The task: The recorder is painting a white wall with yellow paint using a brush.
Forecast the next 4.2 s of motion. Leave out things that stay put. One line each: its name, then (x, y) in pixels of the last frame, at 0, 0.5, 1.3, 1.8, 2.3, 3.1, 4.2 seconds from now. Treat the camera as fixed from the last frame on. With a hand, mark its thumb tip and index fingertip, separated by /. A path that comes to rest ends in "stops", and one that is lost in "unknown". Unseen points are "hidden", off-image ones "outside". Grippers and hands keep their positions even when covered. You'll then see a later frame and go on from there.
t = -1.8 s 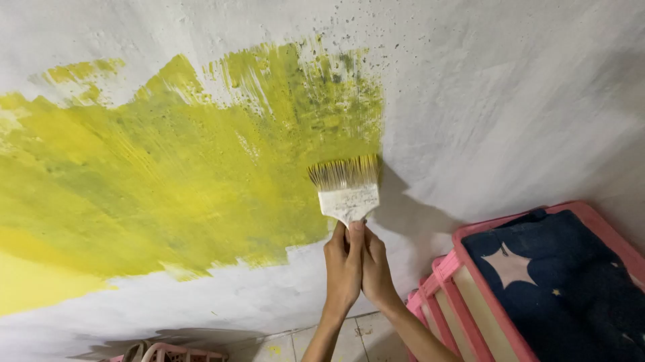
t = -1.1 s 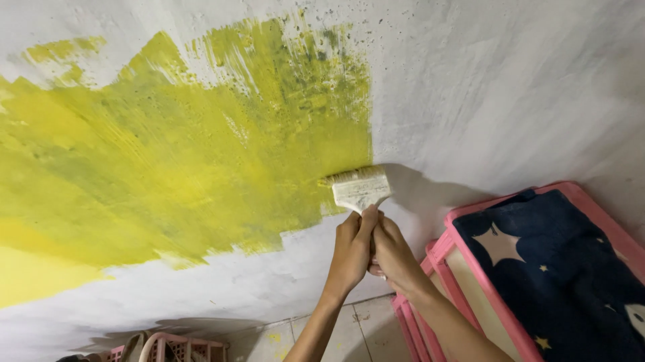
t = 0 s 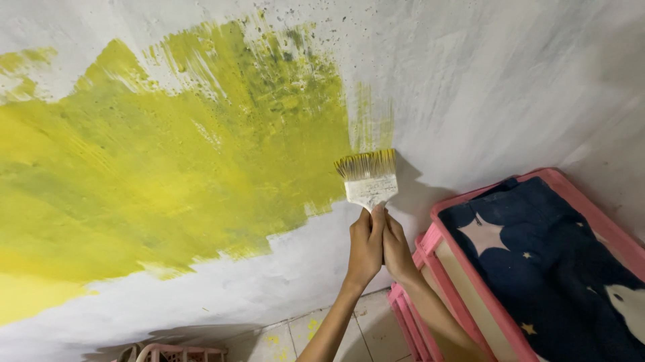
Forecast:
wide white paintbrush: (371, 189) (373, 215) (394, 96) (384, 182) (456, 298) outside hidden
left hand: (378, 206)/(384, 219) (382, 228)/(390, 244) (410, 127)/(415, 145) (392, 210)/(405, 208) (437, 322)/(449, 319) outside unknown
right hand: (380, 215)/(366, 218) (386, 235)/(373, 248) (412, 133)/(394, 156) (395, 217)/(380, 225) (440, 332)/(434, 312) outside unknown

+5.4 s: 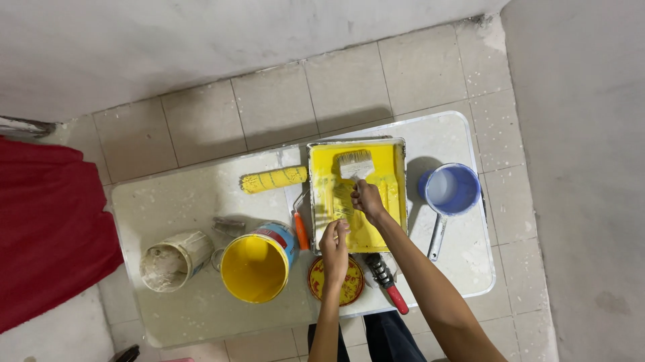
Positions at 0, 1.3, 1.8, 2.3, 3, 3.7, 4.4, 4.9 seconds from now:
wide white paintbrush: (357, 169) (351, 168) (366, 183) (368, 177) (362, 174) (378, 186) (384, 179) (330, 191)
left hand: (340, 223)/(345, 221) (342, 229)/(346, 227) (347, 228)/(351, 224) (353, 208)/(353, 203) (353, 204)/(354, 201) (355, 207)/(353, 203) (375, 199)/(379, 213) (329, 224)/(344, 221)
right hand: (358, 182)/(355, 188) (353, 180)/(350, 186) (368, 196)/(365, 202) (371, 188)/(367, 195) (364, 186)/(360, 193) (377, 202)/(378, 207) (388, 195)/(389, 199) (339, 206)/(336, 212)

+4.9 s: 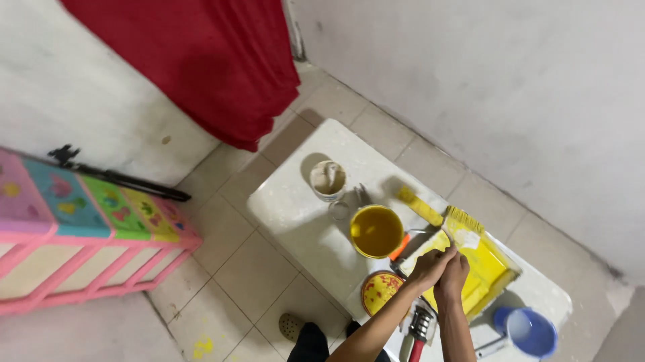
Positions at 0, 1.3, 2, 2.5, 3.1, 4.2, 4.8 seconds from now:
wide white paintbrush: (464, 236) outside outside outside outside hidden outside
left hand: (455, 248)/(447, 261) outside outside outside outside outside outside
right hand: (455, 249)/(447, 252) outside outside outside outside unknown

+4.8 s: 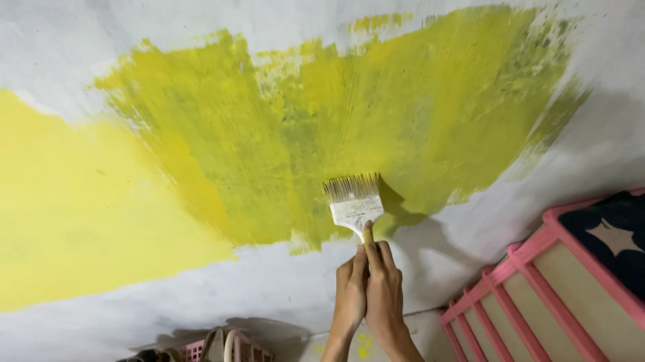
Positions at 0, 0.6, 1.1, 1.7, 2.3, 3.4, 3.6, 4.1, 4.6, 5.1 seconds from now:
wide white paintbrush: (357, 210) (299, 140) (300, 234) (275, 156) (270, 196) (144, 121) (162, 154) (224, 231) (241, 259) (197, 196)
left hand: (359, 250)/(375, 272) (301, 192)/(323, 220) (304, 271)/(324, 286) (281, 206)/(302, 239) (272, 238)/(296, 258) (160, 182)/(208, 208) (172, 208)/(209, 225) (222, 269)/(245, 286) (246, 291)/(268, 311) (203, 239)/(225, 273)
right hand: (366, 260)/(372, 221) (309, 204)/(311, 155) (310, 287)/(310, 244) (294, 224)/(291, 173) (285, 253)/(282, 209) (179, 195)/(159, 139) (187, 218)/(167, 171) (231, 283)/(229, 244) (249, 312)/(246, 263) (218, 266)/(211, 206)

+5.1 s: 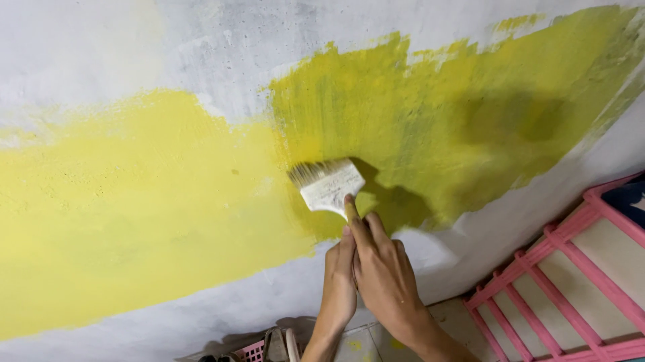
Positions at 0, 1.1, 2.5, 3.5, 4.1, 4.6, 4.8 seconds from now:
wide white paintbrush: (333, 188) (388, 245) (424, 236) (617, 62) (529, 195) (608, 129) outside
left hand: (344, 229)/(366, 260) (394, 275)/(415, 293) (436, 263)/(456, 270) (611, 107)/(612, 144) (535, 225)/(554, 243) (623, 162)/(635, 187) outside
right hand: (362, 253)/(352, 196) (405, 284)/(404, 252) (445, 274)/(443, 242) (619, 117)/(643, 76) (552, 229)/(554, 201) (633, 169)/(642, 136) outside

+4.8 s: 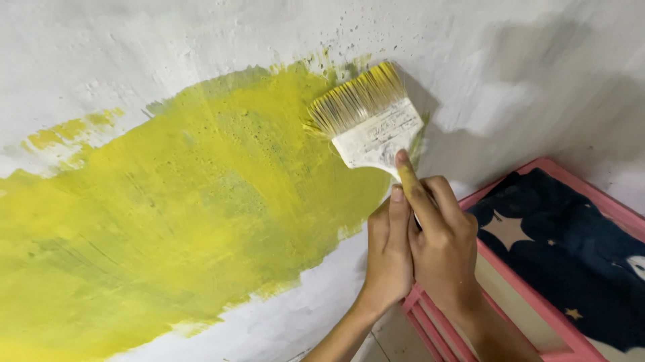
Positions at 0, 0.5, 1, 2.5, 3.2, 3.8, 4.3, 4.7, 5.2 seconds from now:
wide white paintbrush: (377, 136) (356, 191) (360, 225) (375, 240) (387, 205) (401, 220) (400, 166) (388, 224) (403, 153)
left hand: (396, 189)/(420, 220) (364, 233)/(386, 247) (383, 247)/(371, 233) (383, 291)/(398, 299) (390, 242)/(404, 260) (405, 252)/(419, 263) (402, 207)/(416, 229) (392, 256)/(407, 272) (409, 196)/(419, 219)
right hand: (403, 195)/(401, 155) (375, 240)/(375, 206) (375, 244)/(378, 232) (390, 276)/(392, 269) (397, 251)/(403, 218) (410, 260)/(414, 236) (411, 214)/(417, 182) (398, 263)/(402, 239) (417, 204)/(423, 170)

